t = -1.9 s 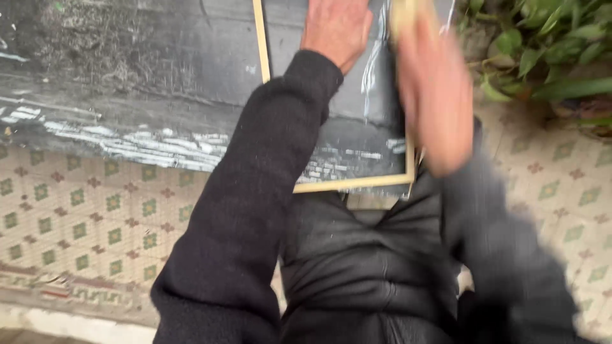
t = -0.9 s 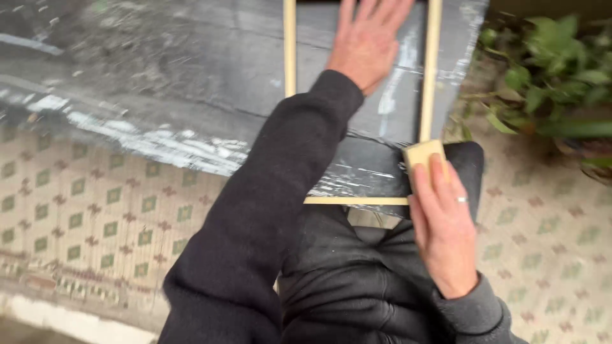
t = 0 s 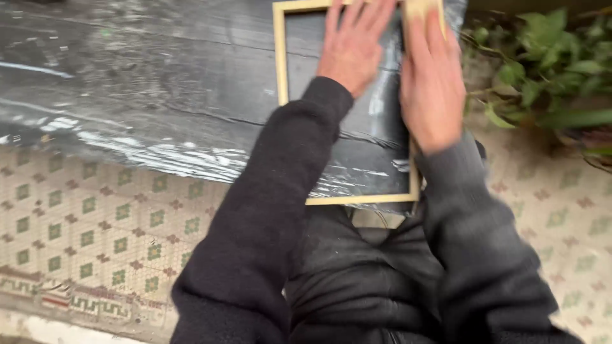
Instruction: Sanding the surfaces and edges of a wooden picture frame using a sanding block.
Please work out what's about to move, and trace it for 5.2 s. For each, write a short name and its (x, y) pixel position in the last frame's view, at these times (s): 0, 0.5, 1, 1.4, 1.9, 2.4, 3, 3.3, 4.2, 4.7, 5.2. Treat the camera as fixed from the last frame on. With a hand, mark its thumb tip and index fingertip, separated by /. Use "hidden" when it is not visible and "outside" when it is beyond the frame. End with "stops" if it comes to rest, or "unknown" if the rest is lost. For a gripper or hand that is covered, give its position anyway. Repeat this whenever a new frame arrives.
light wooden picture frame: (348, 101) (349, 107) (356, 110) (348, 113) (349, 108) (351, 113) (338, 111) (319, 127) (323, 123) (318, 114) (318, 124)
yellow sanding block: (426, 29) (427, 78) (437, 34) (417, 157) (423, 129) (517, 190) (513, 160) (481, 132) (424, 149) (432, 86) (420, 190)
left hand: (376, 47)/outside (376, 47)/outside (380, 53)/outside (374, 56)/(386, 2) (376, 56)/(387, 17) (365, 72)/(367, 64) (249, 42)/(245, 22) (249, 103)/(228, 62) (366, 97)/(385, 54) stops
right hand: (413, 71)/(422, 32) (405, 105)/(413, 58) (419, 76)/(424, 34) (404, 171)/(406, 138) (411, 155)/(413, 120) (506, 194)/(530, 167) (492, 173)/(522, 138) (462, 150)/(483, 108) (408, 161)/(412, 127) (413, 134)/(415, 100) (407, 197)/(409, 162)

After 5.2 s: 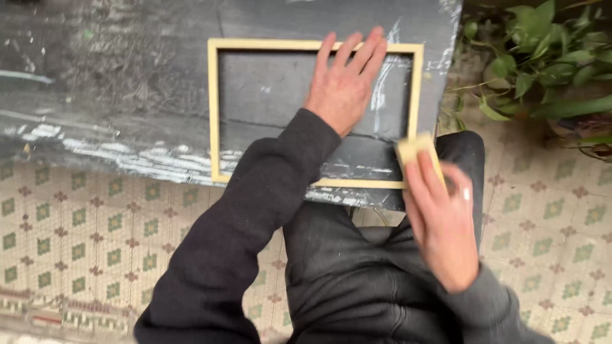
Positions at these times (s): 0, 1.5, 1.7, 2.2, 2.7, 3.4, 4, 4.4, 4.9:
light wooden picture frame: (314, 114) (311, 114) (310, 109) (313, 115) (313, 118) (320, 117) (301, 115) (319, 119) (319, 119)
yellow sanding block: (424, 172) (418, 169) (430, 72) (421, 170) (423, 116) (422, 180) (462, 86) (505, 221) (503, 225)
left hand: (361, 84)/(381, 38) (358, 83)/(379, 37) (358, 86)/(382, 41) (360, 86)/(382, 39) (359, 91)/(377, 43) (357, 86)/(379, 43) (353, 92)/(371, 36) (343, 239)/(337, 239) (383, 227)/(364, 189)
right hand: (410, 181)/(410, 144) (408, 174)/(407, 139) (414, 117)/(415, 81) (410, 175)/(410, 141) (410, 146)/(412, 110) (412, 189)/(409, 155) (454, 103)/(472, 63) (537, 200)/(510, 183) (533, 194)/(508, 166)

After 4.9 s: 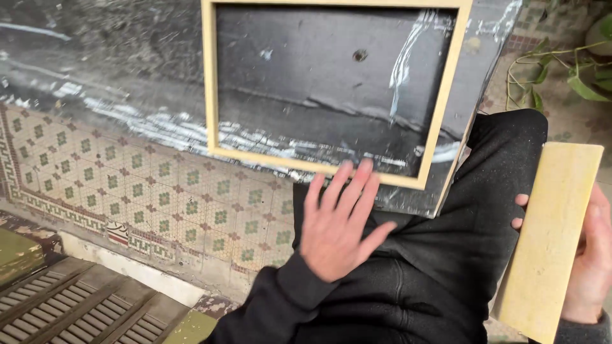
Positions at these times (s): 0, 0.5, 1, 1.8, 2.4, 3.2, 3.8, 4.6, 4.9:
light wooden picture frame: (327, 86) (327, 86) (347, 73) (367, 35) (335, 24) outside (489, 2) (495, 146) (410, 92)
yellow sanding block: (550, 239) (563, 254) (537, 265) (535, 209) outside (559, 146) (448, 77) (430, 144) (431, 145)
left hand: (390, 222)/(371, 175) (369, 230)/(365, 208) (302, 162)/(287, 163) (284, 161)/(245, 109) (260, 136)/(235, 97) (306, 18)/outside (309, 148)/(287, 106) (328, 206)/(307, 182) (326, 179)/(313, 163)
right hand: (601, 206)/(574, 164) outside/(570, 213) (574, 259)/(561, 214) (533, 206)/(578, 159) outside (575, 157)/(573, 110) (434, 143)/(435, 95) (422, 189)/(412, 152) (423, 185)/(414, 147)

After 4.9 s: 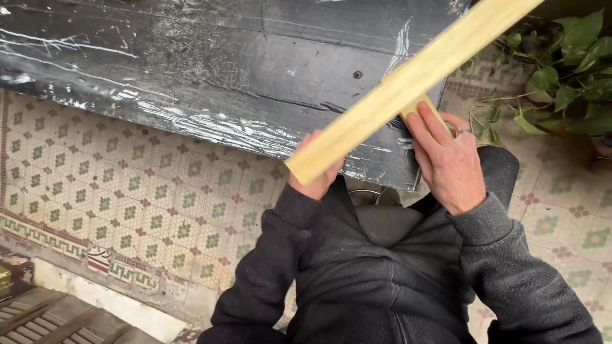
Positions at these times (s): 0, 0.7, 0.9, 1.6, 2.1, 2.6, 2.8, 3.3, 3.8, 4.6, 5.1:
light wooden picture frame: (406, 91) (425, 107) (417, 96) (417, 87) (410, 84) (409, 86) (411, 81) (430, 86) (427, 85) (407, 88) (400, 84)
yellow sanding block: (423, 115) (419, 133) (410, 122) (447, 122) (424, 147) (409, 132) (433, 99) (420, 141) (384, 152) (375, 153) (373, 133)
left hand: (343, 155)/(334, 140) (351, 154)/(346, 129) (351, 158)/(346, 128) (340, 152)/(338, 145) (346, 149)/(339, 135) (343, 151)/(341, 140) (340, 153)/(337, 144) (343, 157)/(344, 137) (340, 155)/(330, 134) (338, 157)/(328, 146) (339, 157)/(328, 143)
right hand: (417, 147)/(411, 114) (419, 148)/(402, 123) (418, 148)/(402, 125) (420, 152)/(404, 120) (422, 160)/(399, 129) (415, 153)/(397, 122) (417, 140)/(405, 109) (410, 165)/(388, 133) (392, 173)/(375, 140) (383, 176)/(368, 147) (384, 171)/(369, 140)

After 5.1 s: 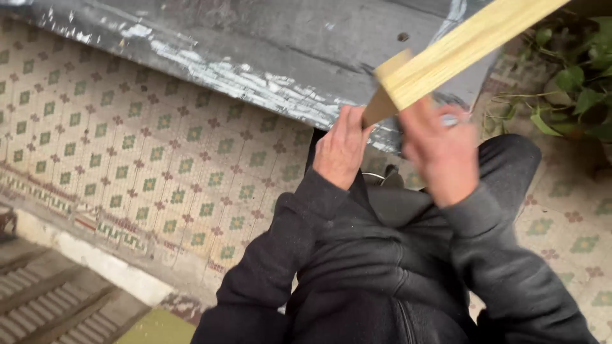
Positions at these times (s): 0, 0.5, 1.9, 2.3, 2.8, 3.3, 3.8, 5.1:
light wooden picture frame: (459, 50) (458, 39) (445, 55) (441, 59) (434, 59) (449, 45) (407, 10) outside
yellow sanding block: (416, 105) (444, 108) (429, 114) (421, 136) (470, 77) (497, 76) (499, 94) (470, 96)
left hand: (374, 130)/(364, 113) (373, 125)/(360, 115) (373, 130)/(354, 131) (371, 130)/(358, 132) (370, 134)/(360, 134) (373, 129)/(368, 121) (372, 122)/(361, 109) (366, 116)/(352, 99)
right hand: (421, 149)/(412, 112) (426, 150)/(418, 118) (443, 141)/(435, 108) (433, 155)/(422, 122) (460, 118)/(458, 82) (470, 109)/(469, 83) (473, 121)/(470, 88) (474, 119)/(469, 88)

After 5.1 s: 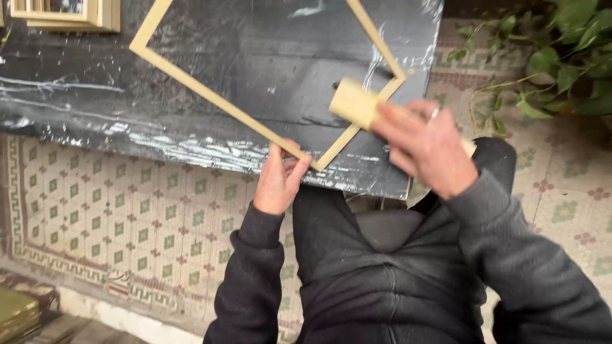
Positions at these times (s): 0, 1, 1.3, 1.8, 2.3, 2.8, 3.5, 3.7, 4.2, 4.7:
light wooden picture frame: (273, 53) (281, 55) (290, 67) (302, 85) (316, 94) (317, 88) (304, 87) (304, 84) (292, 68) (304, 78)
yellow sanding block: (394, 121) (398, 132) (381, 147) (333, 166) (336, 155) (341, 149) (332, 164) (399, 119) (465, 169) (355, 169)
left hand: (310, 155)/(296, 141) (309, 153)/(295, 141) (309, 153)/(294, 141) (306, 153)/(287, 138) (305, 152)/(286, 138) (307, 150)/(288, 138) (304, 156)/(287, 148) (301, 155)/(287, 143) (311, 151)/(292, 129) (309, 155)/(284, 129)
right hand: (405, 141)/(390, 116) (395, 158)/(372, 132) (385, 175)/(359, 152) (355, 182)/(337, 159) (350, 186)/(333, 166) (349, 187)/(335, 165) (355, 186)/(339, 162) (404, 166)/(390, 153) (454, 198)/(470, 174) (361, 200)/(345, 175)

